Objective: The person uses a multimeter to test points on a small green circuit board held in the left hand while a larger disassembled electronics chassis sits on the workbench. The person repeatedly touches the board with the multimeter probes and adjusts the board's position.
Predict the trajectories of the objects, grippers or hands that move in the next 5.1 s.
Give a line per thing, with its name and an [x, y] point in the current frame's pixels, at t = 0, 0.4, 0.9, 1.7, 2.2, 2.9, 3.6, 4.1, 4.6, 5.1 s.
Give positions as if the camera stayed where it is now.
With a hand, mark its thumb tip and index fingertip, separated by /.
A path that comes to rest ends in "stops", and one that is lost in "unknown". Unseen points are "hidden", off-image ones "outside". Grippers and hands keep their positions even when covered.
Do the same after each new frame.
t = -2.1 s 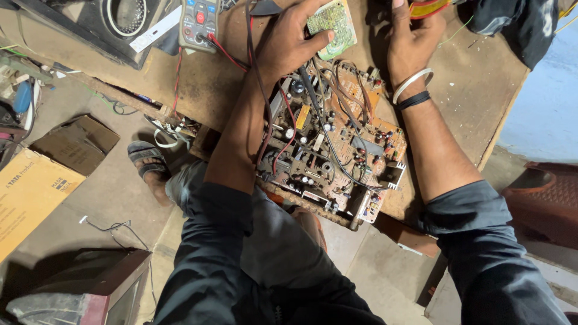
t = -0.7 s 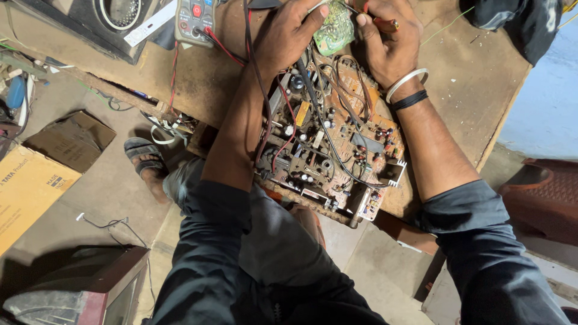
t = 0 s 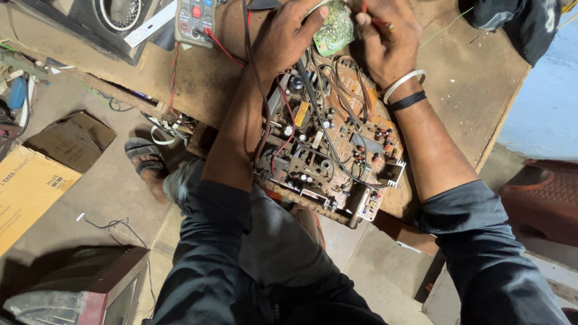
small green circuit board: [333, 28] [334, 27] [332, 26] [331, 27] [332, 25] [332, 25] [333, 25] [329, 18] [320, 9] [317, 13]
left hand: [325, 11]/outside [325, 10]/outside [325, 10]/outside [325, 9]/outside [324, 9]/outside [324, 9]/outside [323, 8]/[325, 5] [313, 2]/[313, 2] [306, 17]/outside [316, 8]/outside
right hand: [365, 15]/[366, 5] [364, 14]/[366, 5] [364, 13]/[366, 4] [367, 11]/[370, 6] [365, 12]/[367, 8] [367, 13]/[370, 8] [368, 19]/[372, 15] [367, 19]/[370, 14] [366, 16]/[365, 8] [360, 19]/[363, 11]

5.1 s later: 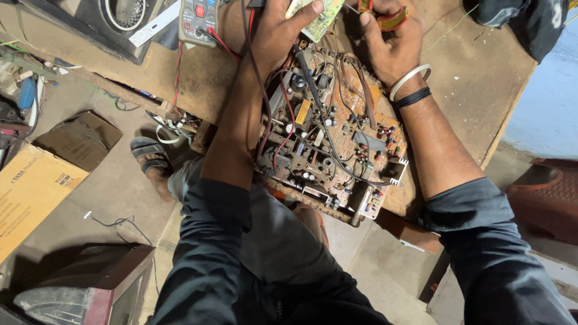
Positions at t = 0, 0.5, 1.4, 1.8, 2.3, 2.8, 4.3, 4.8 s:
red and yellow handled cutters: [379, 14] [377, 19] [373, 18] [371, 19] [368, 24] [371, 20] [357, 32] [363, 26]
left hand: [318, 8]/outside [318, 4]/outside outside stops
right hand: [362, 18]/[365, 10] [362, 17]/[367, 10] [357, 24]/[361, 15] [358, 23]/[362, 15] [356, 23]/[353, 8] [354, 19]/[352, 4] stops

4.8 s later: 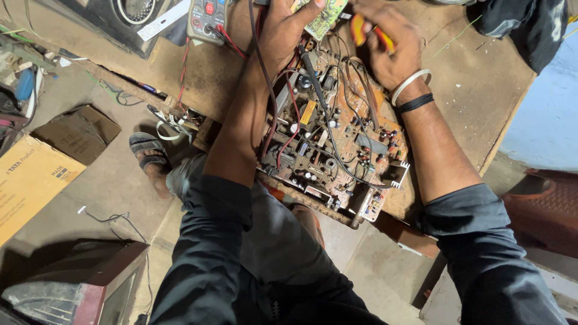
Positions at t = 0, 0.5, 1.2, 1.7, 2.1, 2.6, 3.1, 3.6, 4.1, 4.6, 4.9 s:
red and yellow handled cutters: [370, 32] [374, 28] [371, 33] [370, 35] [370, 37] [380, 22] [378, 23] [376, 28] [378, 30] [380, 23] [375, 27]
left hand: [321, 3]/outside [321, 5]/outside [321, 5]/outside [320, 4]/outside [322, 3]/outside [327, 9]/outside [327, 9]/outside [329, 8]/outside [330, 12]/outside stops
right hand: [373, 30]/[358, 10] [373, 33]/[358, 11] [372, 35]/[357, 14] [371, 35]/[358, 17] [367, 28]/[360, 12] [365, 24]/[360, 15] [366, 25]/[361, 13] [367, 27]/[362, 16] [368, 30]/[369, 21] stops

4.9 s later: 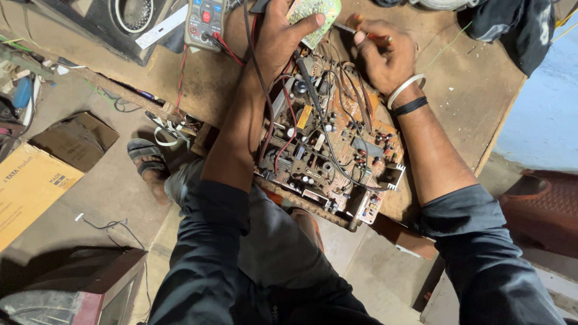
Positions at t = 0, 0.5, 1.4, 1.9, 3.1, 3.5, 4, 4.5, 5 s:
small green circuit board: [315, 16] [316, 17] [317, 19] [317, 17] [319, 18] [325, 13] [329, 23] [336, 20] [340, 19]
red and yellow handled cutters: [368, 32] [371, 30] [372, 29] [373, 24] [369, 27] [372, 22] [367, 22] [377, 18] [381, 18]
left hand: [323, 20]/outside [322, 21]/outside [324, 21]/outside [323, 21]/outside [305, 7]/outside [300, 3]/[307, 8] [315, 7]/[312, 22] [324, 20]/outside [321, 9]/[331, 8]
right hand: [361, 35]/[363, 28] [363, 33]/[365, 24] [363, 33]/[364, 23] [365, 31]/[365, 22] [360, 33]/[361, 24] [363, 28]/[364, 18] [359, 27]/[361, 16] [366, 23]/[370, 15] [372, 22]/[378, 16]

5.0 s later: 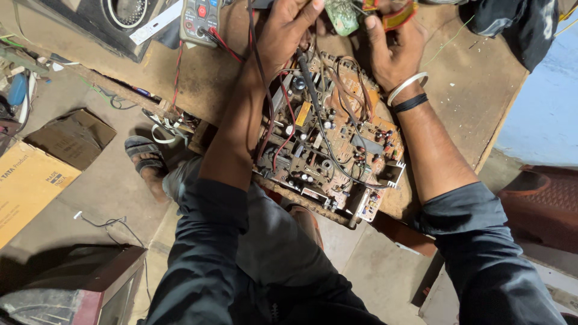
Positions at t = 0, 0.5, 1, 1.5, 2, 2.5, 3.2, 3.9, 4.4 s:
small green circuit board: [342, 14] [331, 27] stops
red and yellow handled cutters: [385, 13] [377, 15] [370, 29] [369, 29] [372, 26] stops
left hand: [323, 3]/[334, 2] [318, 1]/[317, 11] [331, 24]/outside [331, 27]/[328, 1] [332, 27]/[329, 1] [334, 27]/[331, 2] stops
right hand: [375, 17]/[381, 10] [365, 21]/[368, 14] [359, 28]/[362, 19] [357, 27]/[363, 20] [360, 26]/[362, 16] [362, 26]/[362, 16] [360, 25]/[362, 18] [361, 27]/[364, 22] [364, 25]/[368, 22]

